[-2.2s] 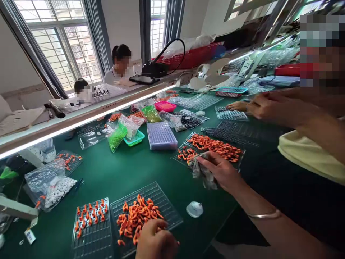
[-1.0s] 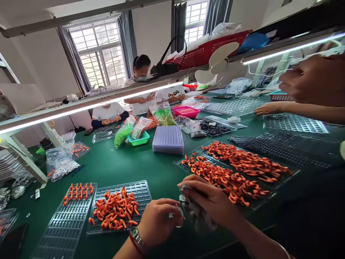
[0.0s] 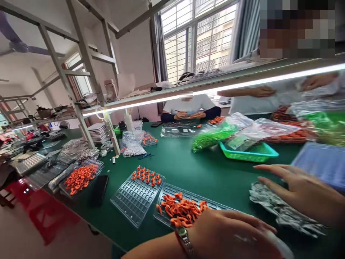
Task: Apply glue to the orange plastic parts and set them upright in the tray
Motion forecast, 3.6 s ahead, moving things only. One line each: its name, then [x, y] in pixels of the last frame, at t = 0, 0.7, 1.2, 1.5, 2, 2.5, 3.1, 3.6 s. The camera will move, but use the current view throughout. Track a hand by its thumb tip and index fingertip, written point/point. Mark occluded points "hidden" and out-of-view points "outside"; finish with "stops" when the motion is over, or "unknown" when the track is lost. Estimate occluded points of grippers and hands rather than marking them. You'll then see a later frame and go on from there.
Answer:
translucent white glue bottle: [272, 243] [117, 177] stops
left hand: outside [118, 175]/[120, 174] [119, 176]/[122, 174] [119, 177]/[123, 176] [120, 180]/[122, 178] [122, 185]/[121, 186] stops
right hand: [256, 178]/[250, 169] [114, 163]/[115, 160] [117, 164]/[118, 162] [117, 167]/[119, 167] [118, 169]/[119, 168] [118, 169]/[120, 168] [120, 168]/[121, 166] [119, 177]/[118, 174]

